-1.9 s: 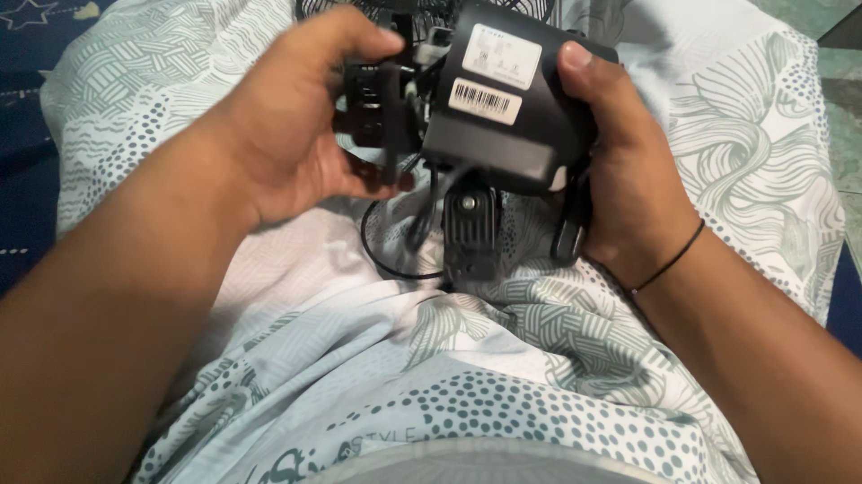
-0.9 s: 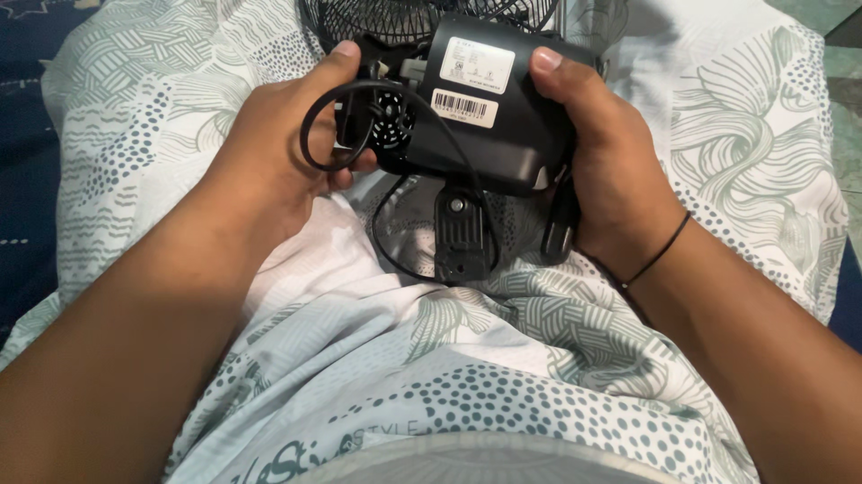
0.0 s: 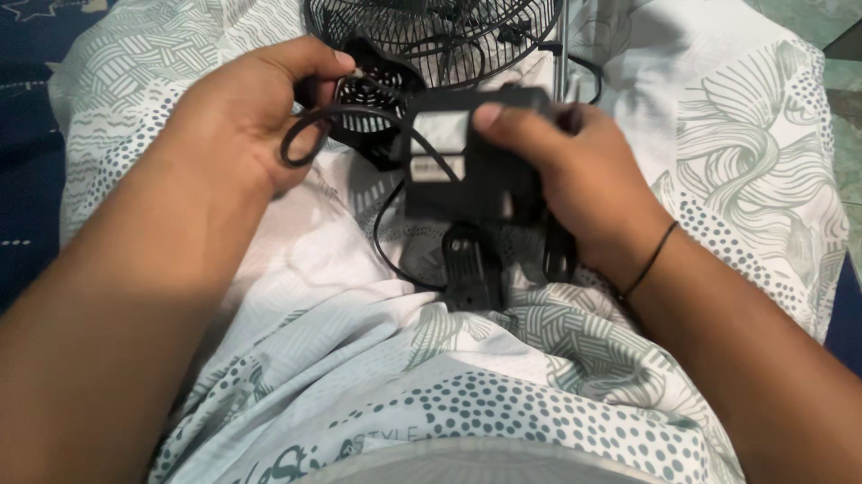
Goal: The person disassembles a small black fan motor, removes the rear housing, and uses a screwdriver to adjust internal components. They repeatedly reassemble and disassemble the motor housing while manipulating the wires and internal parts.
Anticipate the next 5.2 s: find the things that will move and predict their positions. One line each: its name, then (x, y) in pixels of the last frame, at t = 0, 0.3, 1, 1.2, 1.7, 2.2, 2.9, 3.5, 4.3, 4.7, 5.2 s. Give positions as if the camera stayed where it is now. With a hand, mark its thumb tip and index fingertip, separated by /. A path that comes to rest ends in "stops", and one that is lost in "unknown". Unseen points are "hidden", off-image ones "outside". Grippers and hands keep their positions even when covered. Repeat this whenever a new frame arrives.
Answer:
black fan motor housing with labels: (474, 159) (461, 171) (461, 199) (461, 199) (461, 199) (461, 199) (461, 199) (461, 199) (468, 170) (504, 109) (501, 97)
black vented motor cover: (374, 108) (382, 111) (386, 117) (377, 117) (364, 116) (367, 103) (379, 122) (391, 125) (365, 109) (332, 41) (332, 50)
black-handled screwdriver: (559, 242) (600, 235) (477, 154) (447, 161) (403, 68) (424, 126) (479, 126) (614, 181) (576, 222) (594, 201) (580, 198)
black power cord: (343, 114) (323, 81) (372, 65) (351, 72) (333, 176) (378, 174) (408, 196) (408, 196) (389, 201) (410, 166) (406, 183)
left hand: (338, 61)/(324, 66) (358, 71)/(338, 72) (401, 61)/(392, 48) (383, 97)/(376, 56) (370, 96)/(359, 53) (374, 100)/(353, 59) (381, 107)/(372, 65) (395, 113)/(371, 80) (342, 82)/(387, 96) (345, 91)/(369, 58) (355, 87)/(376, 46)
right hand: (494, 115)/(503, 132) (478, 122)/(540, 146) (395, 78)/(396, 96) (395, 85)/(400, 103) (380, 103)/(401, 109) (390, 98)/(389, 93) (413, 92)/(425, 109) (502, 115)/(559, 155) (473, 171)/(482, 177) (551, 74)/(519, 111) (558, 72)/(521, 88)

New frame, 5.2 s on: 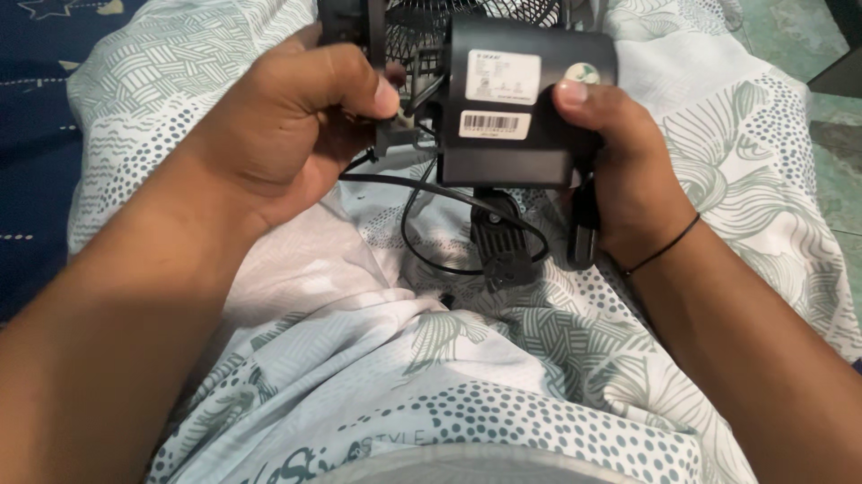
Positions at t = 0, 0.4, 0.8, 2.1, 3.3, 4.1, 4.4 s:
black fan motor housing with labels: (523, 108) (529, 100) (513, 108) (505, 112) (499, 115) stops
black vented motor cover: (358, 54) (374, 45) (374, 74) (394, 79) (387, 83) (384, 82) (381, 75)
black-handled screwdriver: (586, 208) (573, 213) (572, 210) (572, 200) stops
left hand: (378, 91)/(400, 53) (413, 89)/(430, 64) (402, 139)/(424, 75) (395, 145)/(423, 96) (399, 162)/(434, 115) (364, 110)/(420, 30) (380, 126)/(413, 41)
right hand: (572, 87)/(532, 100) (584, 84)/(541, 82) (556, 83)/(515, 85) (551, 91)/(519, 103) (538, 94)/(515, 97) (535, 96)/(516, 109) (541, 97)/(521, 102)

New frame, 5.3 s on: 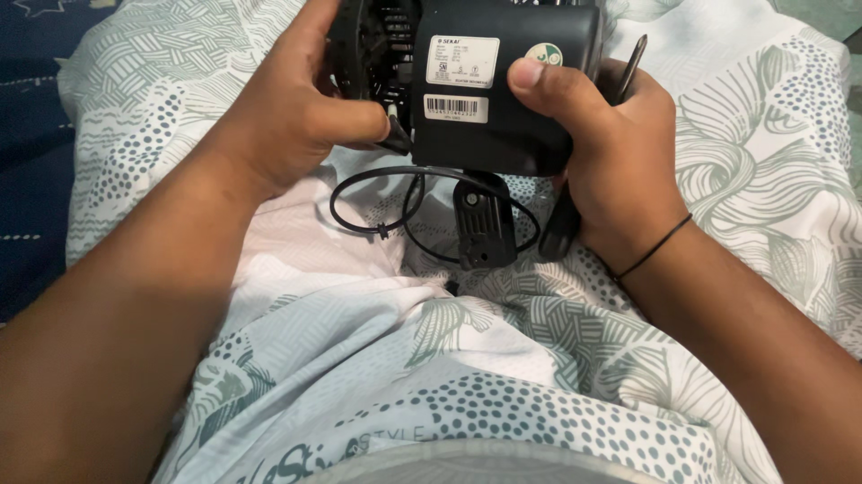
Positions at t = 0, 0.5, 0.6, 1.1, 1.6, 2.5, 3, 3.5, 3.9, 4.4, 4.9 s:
black fan motor housing with labels: (498, 89) (495, 92) (505, 88) (531, 94) (523, 135) (518, 130) (539, 114) (510, 132) (509, 115) (511, 110) (498, 141)
black vented motor cover: (372, 56) (373, 57) (378, 56) (420, 41) (410, 98) (414, 79) (394, 64) (412, 98) (415, 98) (405, 90) (397, 88)
black-handled screwdriver: (587, 168) (592, 156) (594, 156) (631, 161) (623, 200) (619, 191) (643, 180) (618, 190) (605, 214) stops
black power cord: (411, 175) (413, 179) (416, 174) (423, 195) (425, 226) (423, 225) (426, 233) (427, 245) (430, 272) (406, 288) (327, 116)
left hand: (386, 118)/(396, 9) (394, 126)/outside (384, 122)/outside (421, 140)/outside (423, 183)/(383, 59) (432, 155)/(407, 12) (424, 162)/(378, 16) (434, 200)/(447, 52) (465, 218)/(426, 23) (418, 156)/(429, 14) (420, 132)/(448, 21)
right hand: (532, 75)/(520, 69) (519, 90)/(530, 71) (535, 80)/(534, 66) (564, 80)/(562, 71) (545, 121)/(555, 133) (540, 125)/(560, 108) (557, 137)/(582, 76) (544, 122)/(551, 102) (557, 71)/(525, 98) (567, 34)/(537, 129) (532, 42)/(467, 161)

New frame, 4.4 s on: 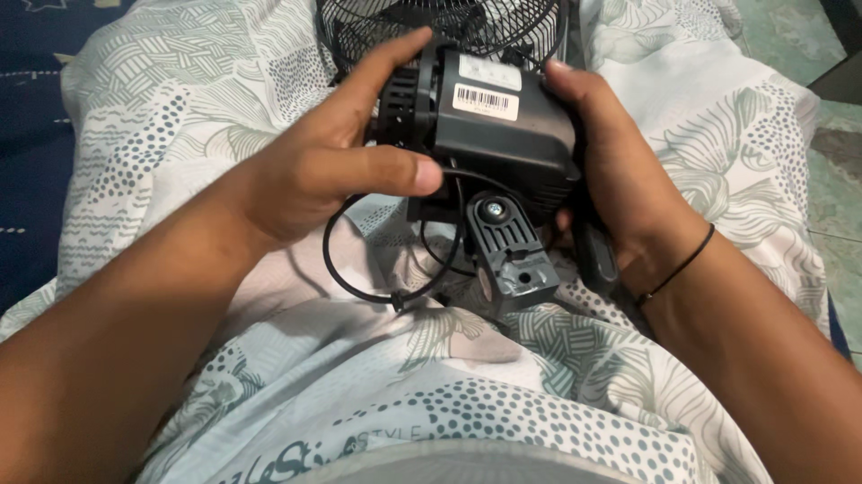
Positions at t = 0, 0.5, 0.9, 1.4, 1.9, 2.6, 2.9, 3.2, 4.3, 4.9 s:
black fan motor housing with labels: (505, 134) (491, 162) (470, 177) (443, 190) (467, 207) (440, 163) (444, 163) (455, 181) (451, 180) (444, 171)
black vented motor cover: (407, 110) (400, 108) (390, 136) (383, 156) (421, 179) (405, 134) (410, 135) hidden hidden (408, 128)
black-handled screwdriver: (590, 235) (589, 231) (576, 235) (589, 157) (602, 141) (665, 107) (648, 108) (676, 137) (627, 138) (500, 81)
black power cord: (397, 298) (330, 129) (333, 143) (394, 115) (495, 113) (574, 147) (592, 142) (601, 113) (540, 132) (491, 222)
left hand: (418, 173)/(432, 41) (422, 152)/(449, 49) (420, 239)/(436, 95) (414, 244)/(423, 109) (456, 255)/(439, 123) (417, 210)/(407, 75) (426, 218)/(426, 56) (449, 173)/(503, 137) (464, 125)/(465, 108) (420, 202)/(421, 77)
right hand: (559, 69)/(528, 152) (526, 73)/(461, 179) (513, 117)/(488, 206) (519, 94)/(515, 98) (501, 88)/(495, 79) (596, 159)/(597, 124) (576, 143)/(576, 144) (635, 70)/(605, 108) (513, 80)/(505, 59) (466, 132)/(485, 115)

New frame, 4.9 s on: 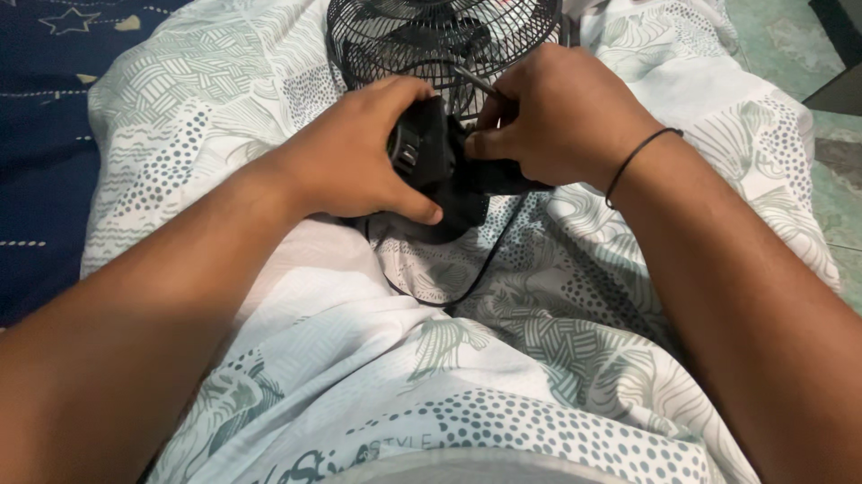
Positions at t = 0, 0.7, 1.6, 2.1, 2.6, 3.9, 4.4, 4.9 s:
black vented motor cover: (420, 145) (436, 150) (443, 153) (438, 146) (440, 150) (436, 152) stops
black-handled screwdriver: (509, 100) (531, 103) (546, 105) (552, 118) (535, 109) (538, 120) stops
black power cord: (501, 235) (491, 238) (474, 256) (472, 253) (475, 252) (478, 256) (475, 259) (472, 261)
left hand: (432, 216)/(432, 96) (451, 224)/(441, 96) (457, 234)/(446, 112) (461, 233)/(439, 95) (460, 232)/(440, 96) (457, 232)/(450, 109) (453, 241)/(448, 119) (456, 241)/(448, 109)
right hand: (476, 148)/(494, 132) (479, 146)/(483, 124) (493, 135)/(499, 127) (483, 126)/(496, 126) (486, 144)/(488, 133) (485, 146)/(491, 137) (485, 142)/(485, 133) (482, 150)/(491, 143)

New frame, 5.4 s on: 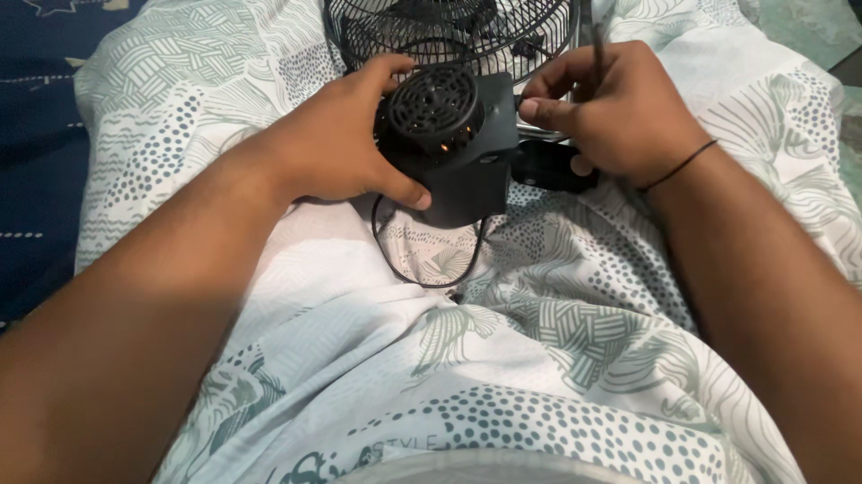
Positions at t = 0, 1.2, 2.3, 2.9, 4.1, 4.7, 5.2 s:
black fan motor housing with labels: (455, 172) (442, 145) (403, 158) (420, 166) (415, 172) stops
black vented motor cover: (442, 124) outside (540, 51) (477, 68) (462, 79) (463, 53) (487, 69)
black-handled screwdriver: (593, 91) (599, 98) (604, 149) (588, 146) (575, 143) (581, 135) (599, 136)
left hand: (417, 205)/(410, 56) (431, 204)/(438, 77) (397, 199)/(424, 110) (406, 208)/(431, 104) (397, 208)/(419, 92) (391, 228)/(425, 97) (385, 234)/(420, 106)
right hand: (528, 108)/(534, 104) outside (618, 17)/(535, 55) (528, 119)/(524, 120) (507, 146)/(497, 100) (520, 129)/(498, 109) (566, 113)/(523, 124)

